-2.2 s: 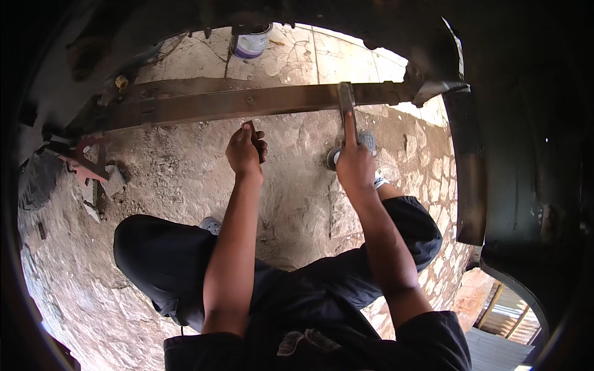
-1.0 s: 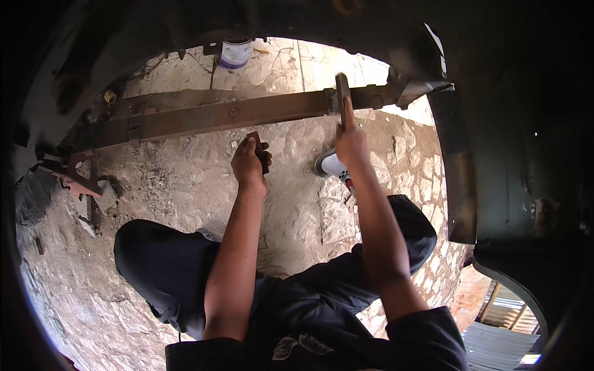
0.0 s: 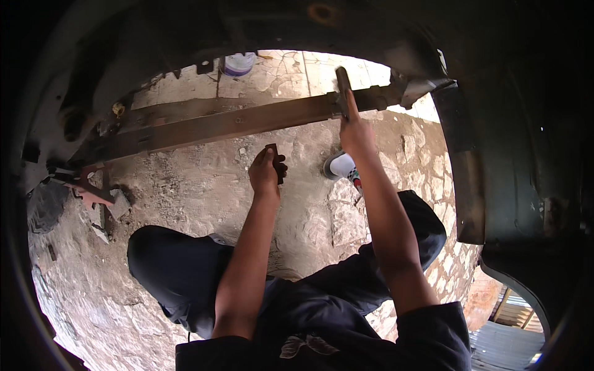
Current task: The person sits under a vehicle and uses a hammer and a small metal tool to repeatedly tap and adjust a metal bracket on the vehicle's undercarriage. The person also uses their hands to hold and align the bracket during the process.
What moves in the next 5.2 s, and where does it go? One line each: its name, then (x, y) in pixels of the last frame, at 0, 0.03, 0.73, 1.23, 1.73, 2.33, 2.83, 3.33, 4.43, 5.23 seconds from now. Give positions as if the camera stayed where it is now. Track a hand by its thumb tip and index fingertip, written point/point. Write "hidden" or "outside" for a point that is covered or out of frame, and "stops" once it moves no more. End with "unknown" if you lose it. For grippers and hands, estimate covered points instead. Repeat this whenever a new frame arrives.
wooden-handled wire brush: (346, 96) (345, 94) (366, 98) (359, 97) (330, 92) (322, 105) (301, 111) (278, 123) (286, 182) (286, 182)
folded reddish-brown sandpaper: (275, 160) (274, 159) (276, 147) (286, 144) (257, 147) (256, 156) (250, 153) (232, 159) (271, 145) (255, 131)
left hand: (265, 146)/(270, 144) (267, 148)/(272, 145) (274, 138)/(276, 137) (282, 135)/(283, 134) (253, 137)/(257, 136) (253, 146)/(254, 144) (247, 144)/(251, 142) (225, 150)/(230, 144) (274, 139)/(278, 139) (250, 122)/(254, 134)
right hand: (344, 124)/(355, 94) (343, 120)/(354, 90) (369, 132)/(369, 99) (356, 128)/(362, 96) (333, 123)/(332, 92) (327, 137)/(325, 102) (306, 144)/(311, 107) (284, 160)/(286, 122) (348, 184)/(359, 145) (297, 113)/(283, 85)

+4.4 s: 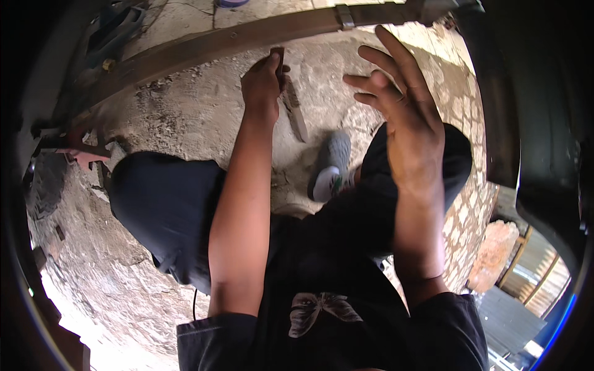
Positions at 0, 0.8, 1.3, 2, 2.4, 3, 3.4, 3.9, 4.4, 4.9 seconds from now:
folded reddish-brown sandpaper: (278, 61) (260, 51) (253, 47) (251, 46) (223, 51) (281, 40) (292, 38) (298, 43) (280, 40) (264, 45)
left hand: (281, 54)/(286, 56) (253, 42)/(259, 55) (251, 35)/(255, 55) (251, 35)/(254, 49) (221, 44)/(226, 56) (275, 29)/(276, 47) (290, 28)/(287, 42) (291, 31)/(293, 45) (277, 30)/(279, 41) (267, 33)/(270, 45)
right hand: (376, 76)/(385, 36) (306, 14)/outside outside outside outside (341, 8)/(323, 6) (380, 17)/(370, 23) (396, 20)/(390, 25) (383, 10)/(375, 17) (401, 9)/(397, 21)

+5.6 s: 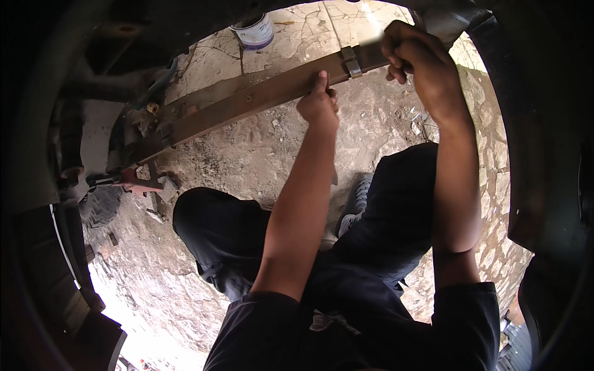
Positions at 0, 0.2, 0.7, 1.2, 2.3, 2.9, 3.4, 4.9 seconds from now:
folded reddish-brown sandpaper: (326, 82) (301, 89) (336, 72) (291, 95) (278, 133) (257, 97) (253, 93) hidden
left hand: (320, 70)/(324, 81) (294, 79)/(299, 92) (328, 64)/(334, 72) (289, 84)/(296, 91) (266, 129)/(275, 136) (274, 108)/(272, 90) (264, 103)/(268, 88) (307, 91)/(307, 91)
right hand: (401, 45)/(393, 59) (404, 34)/(391, 37) (423, 18)/(410, 9) (438, 23)/(422, 9) (359, 25)/(352, 23) (368, 98)/(359, 73) (386, 94)/(375, 73) (376, 126)/(375, 107)

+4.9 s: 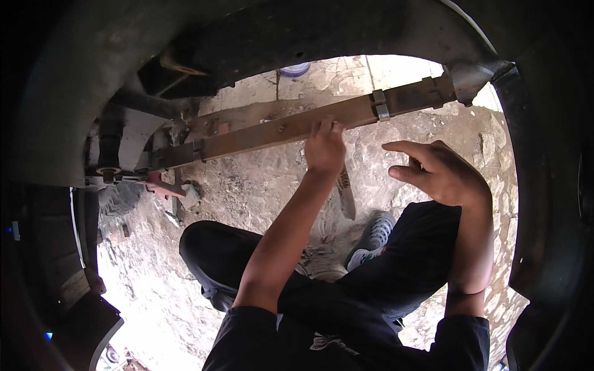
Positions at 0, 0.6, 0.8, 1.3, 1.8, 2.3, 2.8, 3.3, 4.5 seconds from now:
folded reddish-brown sandpaper: hidden hidden hidden (309, 179) (345, 148) (369, 101) (370, 98) (371, 95) (327, 116)
left hand: (334, 129)/(334, 129) (317, 122)/(316, 126) (345, 122)/(342, 125) (310, 174)/(308, 167) (343, 154)/(331, 142) (286, 135)/(285, 129) (284, 130)/(282, 125) (277, 116)/(275, 114) (274, 111)/(271, 113)
right hand: (393, 174)/(394, 154) (390, 178)/(388, 149) (386, 179)/(385, 149) (370, 143)/(374, 135) (358, 144)/(353, 144) (369, 104)/(369, 95) (353, 109)/(357, 100) (360, 107)/(366, 100) (331, 118)/(329, 110)

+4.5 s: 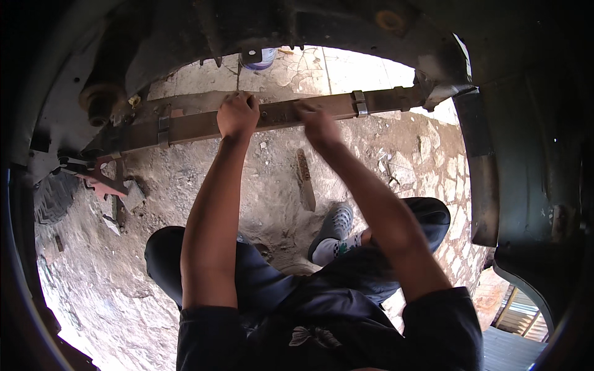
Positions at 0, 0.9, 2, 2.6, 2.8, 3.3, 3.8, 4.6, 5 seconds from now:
folded reddish-brown sandpaper: (301, 109) (275, 112) (302, 107) (296, 114) (292, 101) (289, 109) (290, 110) (293, 104) (289, 102)
left hand: (250, 97)/(245, 99) (250, 100)/(248, 100) (255, 106)/(253, 102) (252, 104)/(250, 99) (254, 102)/(253, 98) (254, 106)/(253, 100) (255, 103)/(254, 100) (261, 109)/(257, 106) (261, 108)/(255, 104)
right hand: (307, 111)/(302, 104) (288, 122)/(273, 110) (304, 116)/(298, 107) (305, 121)/(292, 107) (297, 113)/(286, 104) (296, 117)/(289, 105) (297, 118)/(290, 104) (301, 117)/(290, 101) (296, 113)/(290, 102)

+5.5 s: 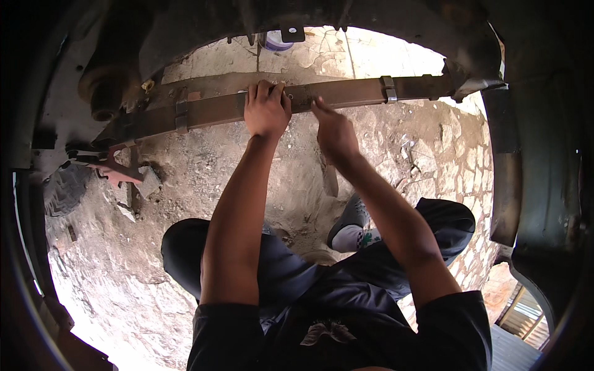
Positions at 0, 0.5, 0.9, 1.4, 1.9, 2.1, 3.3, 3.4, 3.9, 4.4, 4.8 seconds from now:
folded reddish-brown sandpaper: (315, 103) (317, 93) (310, 87) (330, 176) (317, 152) (313, 160) (308, 105) (306, 106) (307, 100) (307, 106) (307, 100)
left hand: (284, 93)/(283, 85) (285, 93)/(284, 83) (283, 93)/(283, 83) (284, 99)/(284, 88) (294, 108)/(293, 98) (314, 157)/(308, 154) (310, 100)/(311, 110) (308, 99)/(310, 109) (308, 94)/(309, 103) (306, 99)/(308, 113) (306, 94)/(305, 107)
right hand: (324, 111)/(314, 99) (325, 109)/(310, 89) (321, 103)/(308, 84) (336, 171)/(333, 155) (316, 163)/(324, 145) (307, 172)/(317, 152) (361, 136)/(361, 124) (364, 136)/(363, 124) (363, 135)/(361, 123) (365, 141)/(362, 129) (369, 143)/(367, 131)

